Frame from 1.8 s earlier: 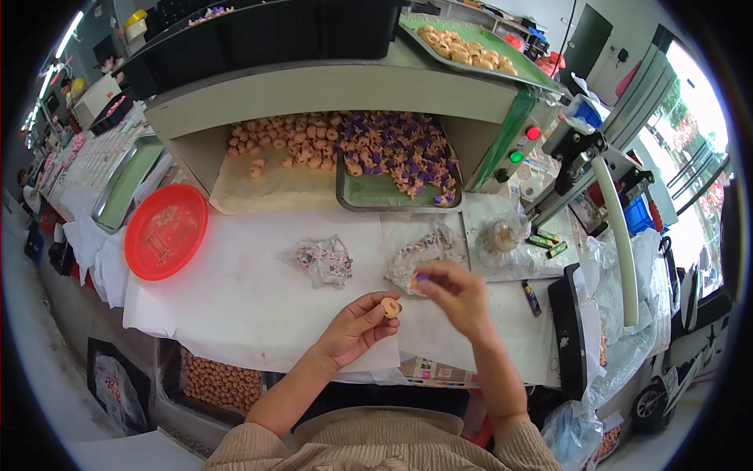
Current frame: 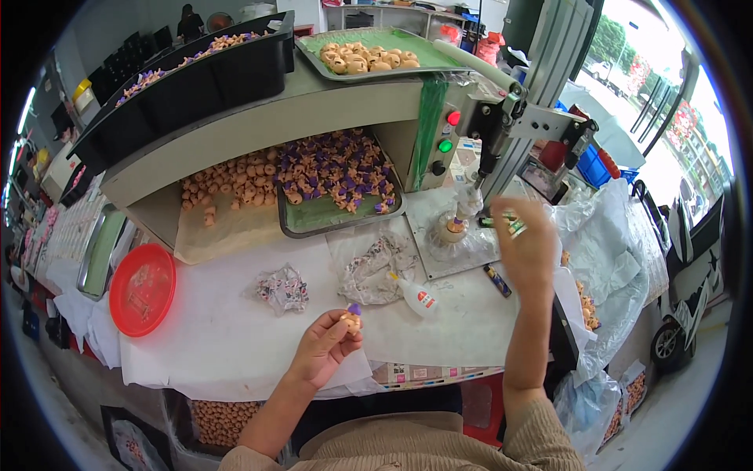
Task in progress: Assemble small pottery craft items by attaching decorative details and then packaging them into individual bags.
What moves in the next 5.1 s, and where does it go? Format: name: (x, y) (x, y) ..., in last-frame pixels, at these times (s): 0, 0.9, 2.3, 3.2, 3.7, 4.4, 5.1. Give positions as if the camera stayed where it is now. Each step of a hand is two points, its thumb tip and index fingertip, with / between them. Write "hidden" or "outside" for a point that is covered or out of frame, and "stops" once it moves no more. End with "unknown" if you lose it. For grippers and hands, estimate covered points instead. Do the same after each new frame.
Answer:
white glue bottle with yellow nozzle: (418, 298) (418, 298) (418, 298) (418, 298) (418, 298) (417, 302) (439, 326)
long white press lever: (476, 65) (476, 65) (584, 160) (560, 191) stops
small purple and peach figurine: (455, 224) (592, 290) hidden hidden hidden hidden hidden
peach figurine head: (351, 324) (396, 279) (456, 227) hidden hidden hidden hidden
purple and peach figurine body: (354, 311) (396, 266) hidden hidden hidden hidden hidden
handful of peach figurine heads: hidden hidden hidden hidden (224, 195) (275, 274) (349, 319)
left hand: (342, 323)/(350, 313) (395, 278)/(399, 267) (456, 235)/(451, 213) (251, 193)/(242, 181) (235, 192)/(231, 186) (264, 249)/(277, 241) (343, 299)/(361, 292)
right hand: (497, 209)/(497, 197) (592, 295)/(591, 283) (676, 193)/(639, 180) (451, 326)/(453, 301) (437, 333)/(433, 316) (405, 306)/(413, 285) (407, 328)/(426, 310)

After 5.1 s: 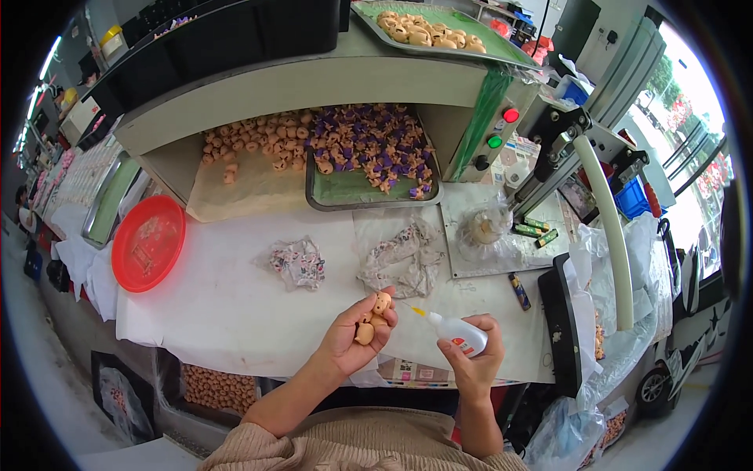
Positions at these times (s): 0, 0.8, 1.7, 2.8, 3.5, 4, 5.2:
white glue bottle with yellow nozzle: (460, 336) (455, 344) (456, 343) (459, 346) (433, 285) (437, 292) (437, 292)
handful of peach figurine heads: (373, 319) (381, 327) (383, 330) (384, 331) (322, 317) (313, 324) (359, 323)
purple and peach figurine body: hidden hidden hidden hidden hidden (377, 180) (387, 319)
left hand: (370, 297)/(390, 291) (375, 305)/(392, 302) (383, 313)/(394, 301) (384, 316)/(396, 301) (320, 303)/(335, 286) (308, 308)/(332, 296) (368, 322)/(375, 308)
right hand: (437, 341)/(460, 324) (428, 349)/(454, 334) (434, 346)/(458, 330) (440, 346)/(461, 333) (421, 269)/(427, 258) (379, 187)/(374, 175) (393, 322)/(393, 307)

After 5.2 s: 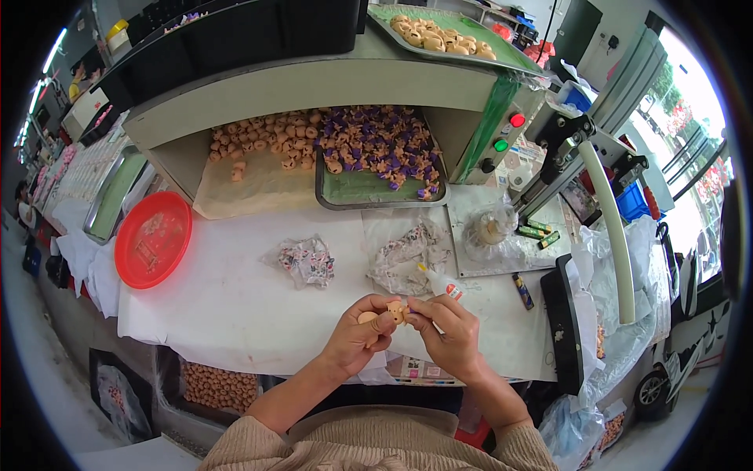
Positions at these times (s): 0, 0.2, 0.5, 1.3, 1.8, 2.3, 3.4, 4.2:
long white press lever: (614, 224) (614, 224) (614, 224) (614, 224) (614, 224) (614, 224) (583, 88) (615, 230)
peach figurine head: hidden hidden hidden (542, 230) (565, 264) (626, 330) hidden hidden
purple and peach figurine body: hidden hidden hidden (546, 224) (563, 258) (623, 323) hidden hidden
handful of peach figurine heads: (379, 317) (380, 316) (387, 325) (393, 319) (432, 305) (485, 273) (514, 243) (438, 264)
purple and peach figurine body: (407, 312) (408, 310) (416, 310) (411, 282) (448, 271) (503, 248) (532, 243) hidden
left hand: (388, 316)/(394, 303) (390, 315)/(393, 302) (391, 314)/(399, 303) (397, 294)/(412, 292) (447, 283)/(453, 273) (506, 258)/(503, 252) (527, 251)/(522, 238) (440, 225)/(456, 248)
right hand: (413, 315)/(414, 300) (411, 314)/(412, 300) (431, 310)/(430, 291) (601, 181)/(605, 171) (556, 270)/(556, 261) (621, 336)/(621, 326) (627, 122)/(640, 104) (533, 305)/(545, 284)

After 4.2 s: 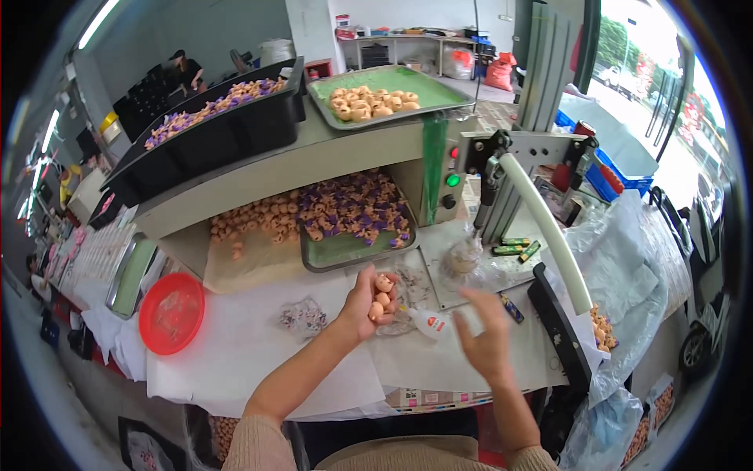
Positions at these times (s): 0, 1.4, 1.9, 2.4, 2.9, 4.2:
white glue bottle with yellow nozzle: (429, 323) (453, 363) (444, 365) (445, 363) (445, 370) (449, 368)
handful of peach figurine heads: (381, 298) (365, 357) (369, 358) (373, 358) stops
left hand: (376, 266)/(395, 281) (369, 349)/(376, 337) (367, 347)/(378, 334) (370, 349)/(381, 338) stops
right hand: (465, 314)/(469, 293) (413, 369)/(433, 352) (405, 369)/(425, 351) (410, 367)/(427, 350) (410, 370)/(430, 355) (419, 369)/(435, 355)

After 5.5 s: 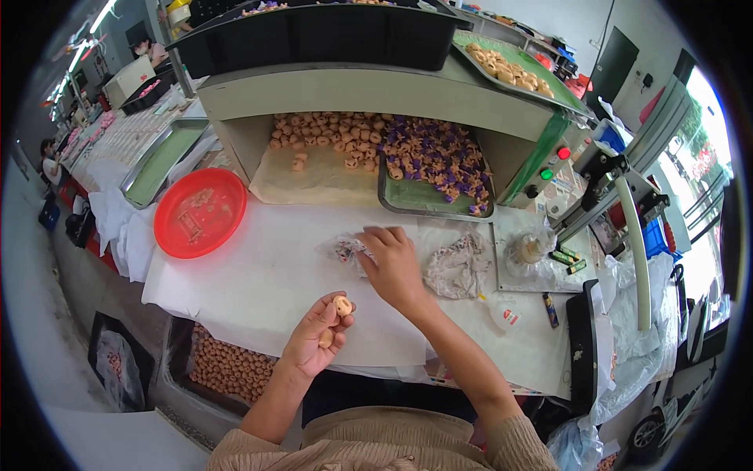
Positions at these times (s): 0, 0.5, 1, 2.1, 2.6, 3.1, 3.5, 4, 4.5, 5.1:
crumpled patterned wiping cloth: (349, 250) (370, 272) (400, 315) (414, 329) (418, 329) (426, 326) (435, 322) (442, 319) stops
handful of peach figurine heads: (335, 320) (312, 308) (344, 310) (389, 317) (401, 315) (410, 315) (407, 311) (394, 306) (372, 293) (357, 294)
left hand: (328, 304)/(342, 295) (307, 292)/(320, 285) (345, 297)/(354, 291) (398, 312)/(405, 303) (407, 313)/(411, 306) (413, 313)/(417, 310) (410, 309)/(415, 302) (396, 307)/(403, 294) (377, 299)/(381, 283) (355, 294)/(367, 281)
right hand: (361, 256)/(361, 240) (354, 269)/(350, 259) (381, 300)/(377, 293) (416, 312)/(418, 307) (424, 309)/(428, 305) (434, 307)/(437, 301) (439, 302)/(444, 297) (433, 291)/(434, 283) (424, 274)/(421, 263) (434, 184)/(433, 175)

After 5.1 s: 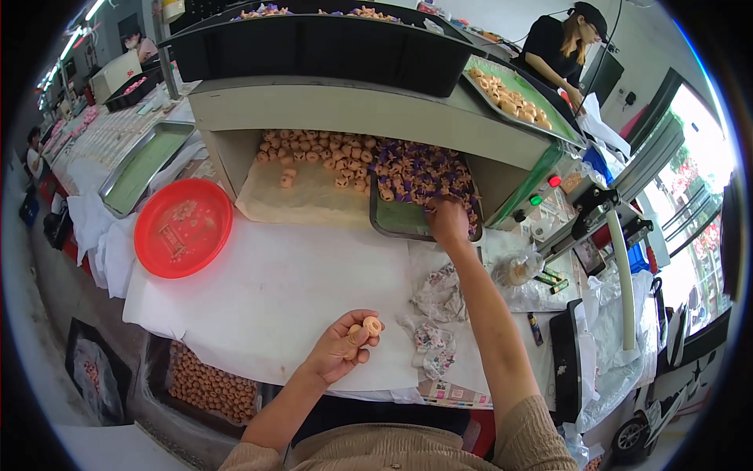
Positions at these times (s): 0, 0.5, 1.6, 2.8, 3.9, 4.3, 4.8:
long white press lever: (625, 277) (625, 277) (625, 277) (652, 215) (589, 152) stops
handful of peach figurine heads: (365, 329) (371, 328) (448, 360) (416, 351) (409, 343) (474, 309) (536, 274)
purple and peach figurine body: hidden hidden hidden (543, 277) (570, 294) (617, 345) hidden
purple and peach figurine body: (432, 208) (428, 307) (470, 363) (439, 347) (431, 335) (493, 300) (546, 276)
left hand: (364, 330)/(374, 315) (372, 326)/(383, 316) (458, 363)/(456, 355) (436, 360)/(433, 344) (430, 347)/(430, 333) (493, 311)/(494, 306) (551, 284)/(546, 275)
right hand: (432, 213)/(431, 203) (429, 313)/(428, 297) (470, 371)/(475, 360) (631, 232)/(637, 219) (560, 296)/(564, 287) (613, 349)/(616, 340) (584, 352)/(587, 340)

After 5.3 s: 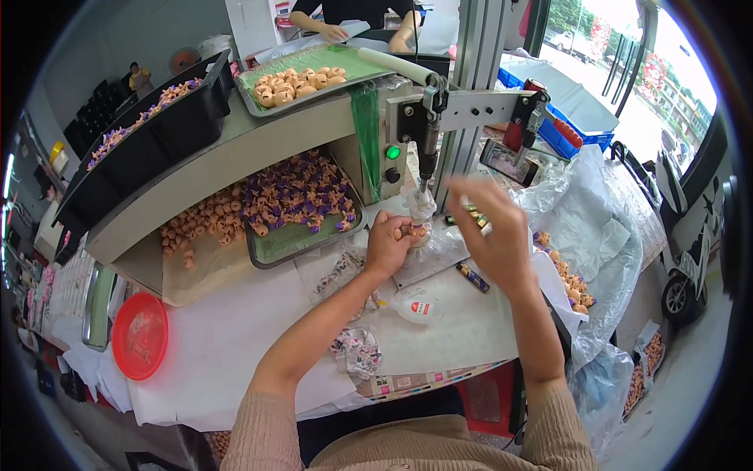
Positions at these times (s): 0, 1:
long white press lever: (394, 64) (498, 190)
left hand: (417, 240)/(413, 224) (369, 253)/(369, 246)
right hand: (460, 205)/(459, 183) (477, 247)/(487, 201)

